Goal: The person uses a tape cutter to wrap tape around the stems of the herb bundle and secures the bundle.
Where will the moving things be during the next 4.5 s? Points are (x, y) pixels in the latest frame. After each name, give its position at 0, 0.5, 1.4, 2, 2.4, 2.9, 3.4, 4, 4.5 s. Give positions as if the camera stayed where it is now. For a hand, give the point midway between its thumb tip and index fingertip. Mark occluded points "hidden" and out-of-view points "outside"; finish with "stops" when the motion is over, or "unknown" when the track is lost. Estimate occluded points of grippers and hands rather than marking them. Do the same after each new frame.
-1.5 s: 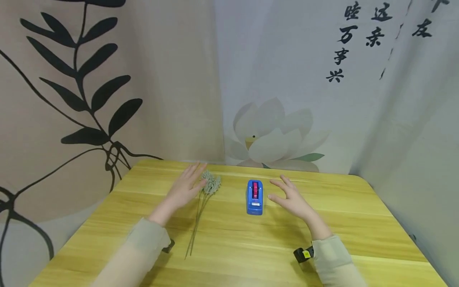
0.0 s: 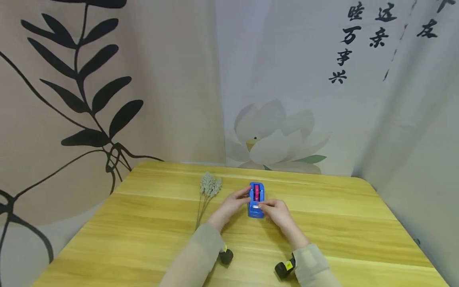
right hand: (255, 204) (254, 205) (253, 204) (253, 203) (252, 201) (253, 205) (253, 210) (253, 211) (253, 216)

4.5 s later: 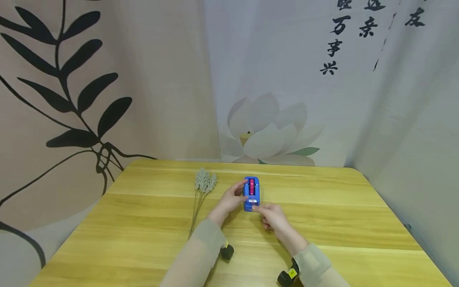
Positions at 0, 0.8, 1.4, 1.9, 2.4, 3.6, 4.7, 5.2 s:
strip of clear pinkish tape: (252, 202) (253, 206) (253, 209) (254, 212) (254, 214) stops
right hand: (249, 210) (248, 217) (250, 224) (250, 229) (250, 231) stops

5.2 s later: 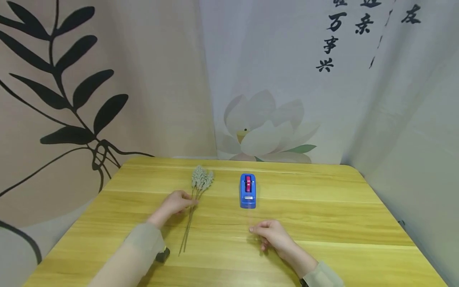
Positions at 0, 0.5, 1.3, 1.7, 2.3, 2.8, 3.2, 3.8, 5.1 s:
dried herb bundle: (194, 200) (194, 199) (192, 198) (190, 198) (188, 204) (183, 205) (181, 187) (208, 241) (255, 218)
strip of clear pinkish tape: (250, 214) (249, 214) (250, 214) (250, 214) (250, 214) (250, 211) (251, 206) stops
left hand: (190, 201) (189, 204) (187, 204) (188, 199) (182, 214) (171, 220) (164, 208) (182, 240) (234, 221)
right hand: (245, 231) (245, 232) (245, 232) (245, 232) (245, 231) (245, 225) (248, 217) (247, 210) (248, 211)

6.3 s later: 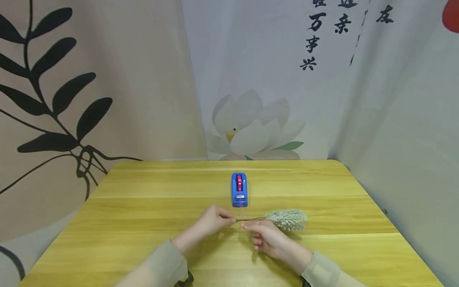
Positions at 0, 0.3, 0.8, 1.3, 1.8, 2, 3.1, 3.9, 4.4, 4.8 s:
right hand: (238, 227) (238, 228) (238, 227) (236, 225) (237, 220) (237, 219) (237, 219) (237, 220) (236, 220) (238, 236)

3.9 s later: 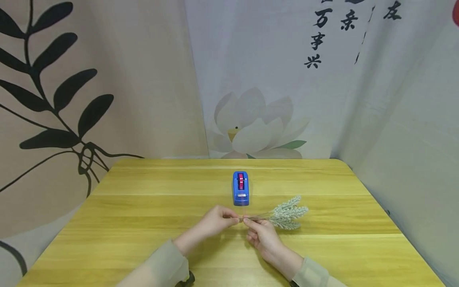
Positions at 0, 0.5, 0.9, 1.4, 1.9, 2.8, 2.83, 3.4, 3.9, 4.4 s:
right hand: (239, 219) (237, 219) (240, 235) (258, 201) (249, 212) (249, 218) stops

